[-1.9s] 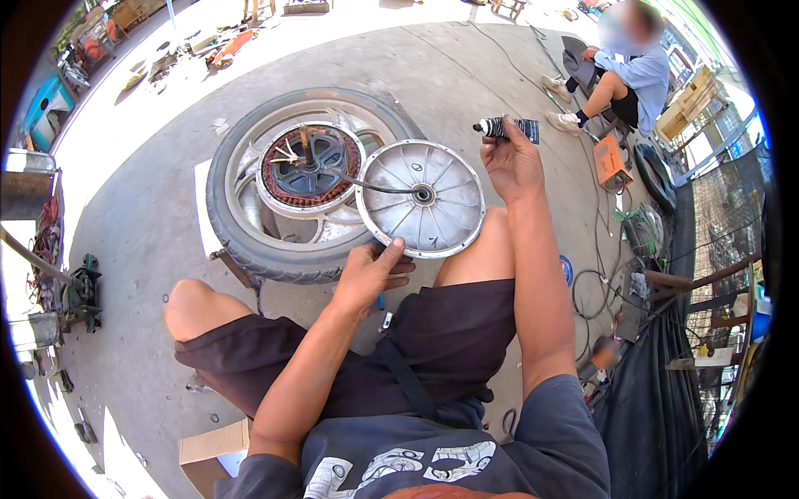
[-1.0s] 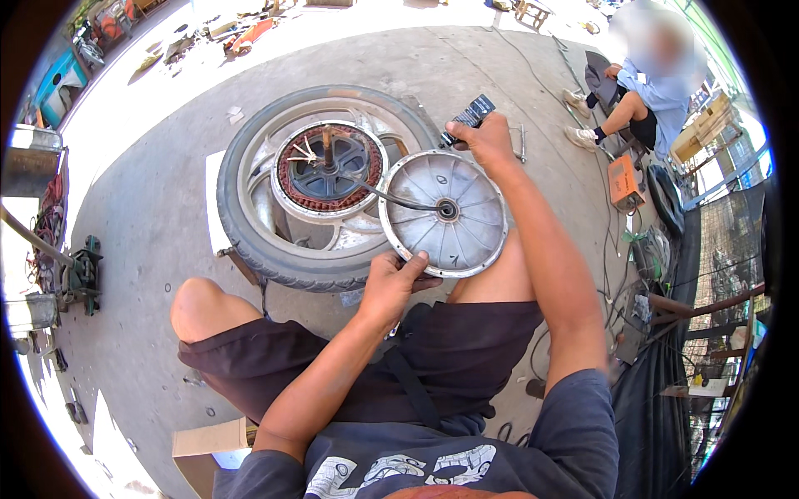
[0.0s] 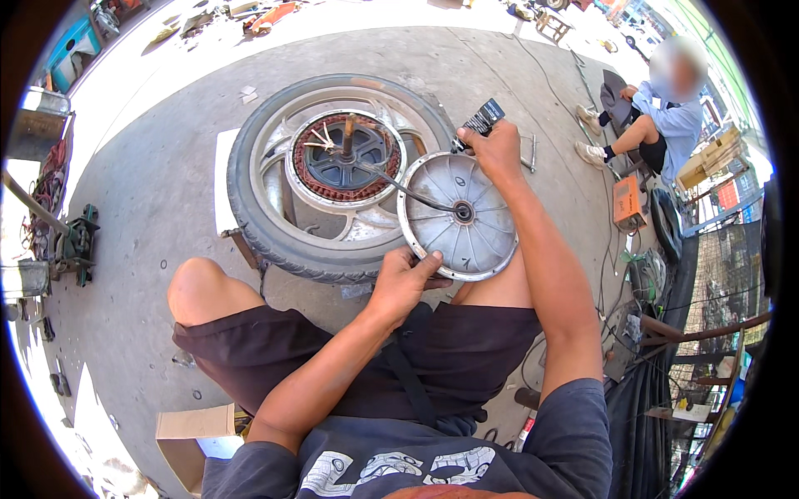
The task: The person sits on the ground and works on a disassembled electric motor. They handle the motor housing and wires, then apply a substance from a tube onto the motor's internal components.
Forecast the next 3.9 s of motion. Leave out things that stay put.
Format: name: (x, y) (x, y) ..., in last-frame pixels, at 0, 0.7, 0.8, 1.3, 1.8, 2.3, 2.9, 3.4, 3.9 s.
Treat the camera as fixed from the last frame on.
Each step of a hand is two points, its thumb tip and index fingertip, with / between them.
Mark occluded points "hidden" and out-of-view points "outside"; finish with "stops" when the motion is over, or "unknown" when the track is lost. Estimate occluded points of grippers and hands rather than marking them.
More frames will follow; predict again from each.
black sealant tube: (479, 124) (476, 124) (476, 124) (476, 124) (475, 124) (474, 123) (469, 123) (463, 122) (460, 122)
right hand: (460, 132)/(470, 138) (457, 133)/(473, 142) (457, 135)/(474, 144) (457, 135)/(472, 144) (455, 134)/(473, 146) (452, 134)/(471, 144) (451, 134)/(466, 142) (448, 135)/(460, 140) (443, 136)/(459, 142)

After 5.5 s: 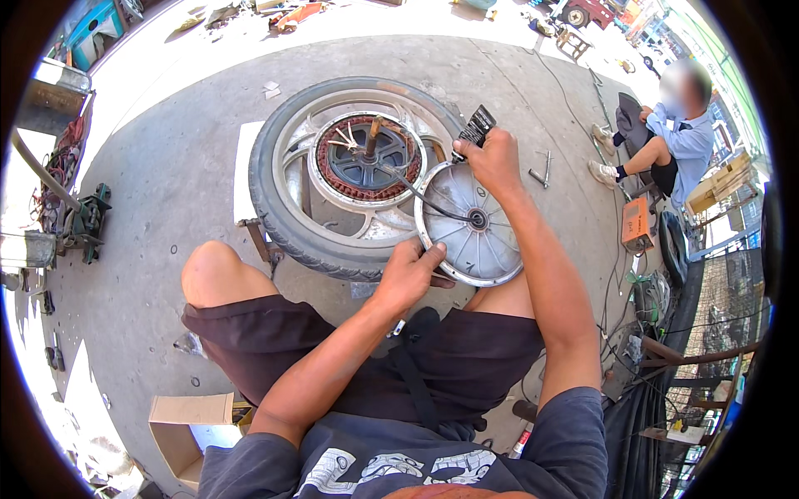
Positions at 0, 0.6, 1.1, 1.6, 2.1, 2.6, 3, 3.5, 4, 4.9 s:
left hand: (442, 241)/(450, 250) (439, 239)/(444, 248) (438, 239)/(442, 245) (438, 235)/(441, 241) (436, 234)/(440, 238) (435, 234)/(439, 240) (435, 232)/(437, 240) (432, 230)/(435, 234) (431, 227)/(434, 229) (427, 220)/(426, 223)

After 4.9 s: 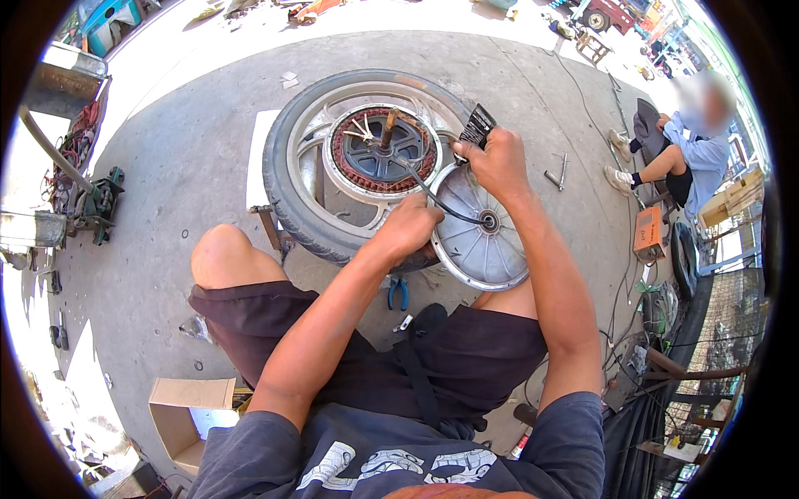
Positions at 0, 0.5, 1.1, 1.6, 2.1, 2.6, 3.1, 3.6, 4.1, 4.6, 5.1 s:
left hand: (439, 215)/(438, 218) (438, 211)/(443, 211) (444, 204)/(446, 203) (444, 200)/(443, 193) (441, 197)/(441, 185) (442, 193)/(439, 192) (442, 238)/(432, 256) (440, 233)/(436, 246) (435, 225)/(433, 236) (435, 220)/(432, 233) (435, 217)/(433, 229)

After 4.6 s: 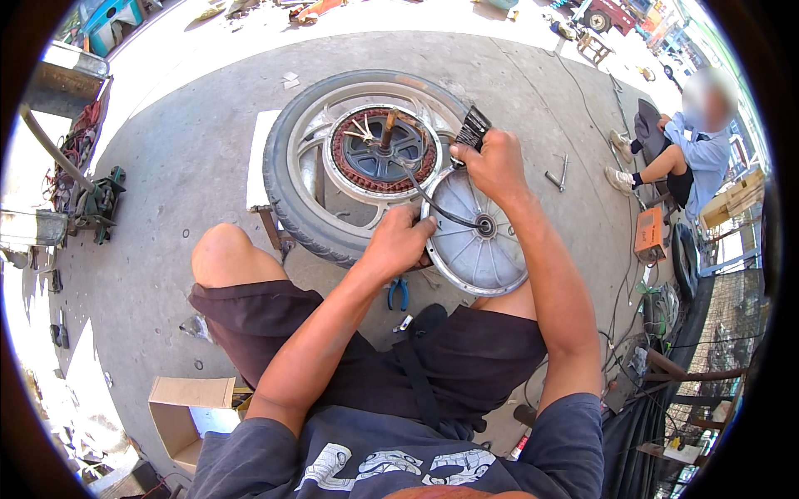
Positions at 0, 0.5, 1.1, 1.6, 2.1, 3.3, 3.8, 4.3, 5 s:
left hand: (435, 220)/(432, 233) (435, 218)/(433, 230) (432, 214)/(430, 226) (433, 214)/(430, 224) (433, 208)/(430, 219) (433, 196)/(428, 211) (434, 189)/(427, 203) (434, 187)/(428, 197) (440, 244)/(425, 263)

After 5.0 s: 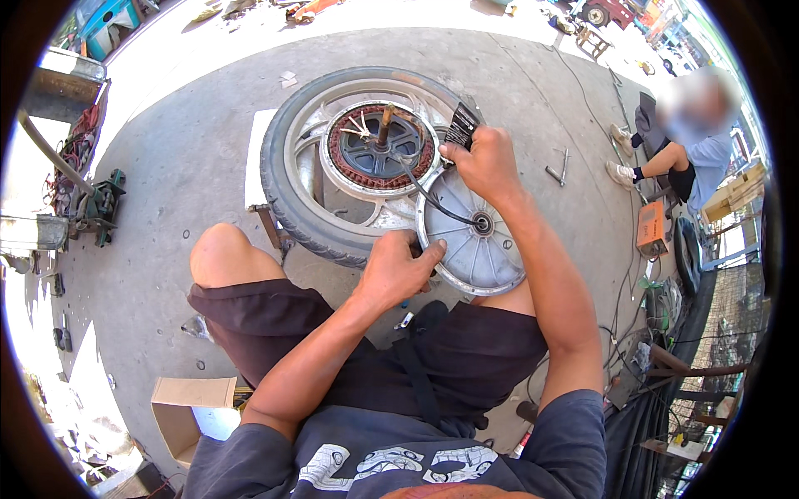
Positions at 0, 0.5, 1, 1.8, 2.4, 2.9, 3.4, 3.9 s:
left hand: (439, 240)/(425, 260) (430, 229)/(424, 244) (427, 219)/(422, 235) (422, 215)/(417, 224) (422, 213)/(420, 218) (425, 205)/(419, 216) (430, 200)/(420, 215) (429, 197)/(418, 204)

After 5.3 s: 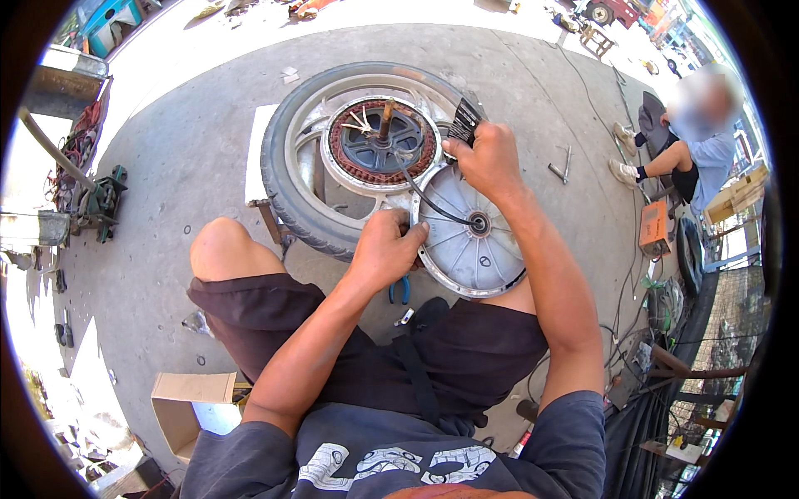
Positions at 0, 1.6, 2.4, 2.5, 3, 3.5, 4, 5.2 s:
left hand: (426, 226)/(419, 240) (420, 212)/(414, 219) (422, 205)/(417, 208) (423, 202)/(417, 206) (426, 194)/(420, 199) (420, 191)/(417, 200) (421, 228)/(417, 239) (414, 212)/(415, 208)

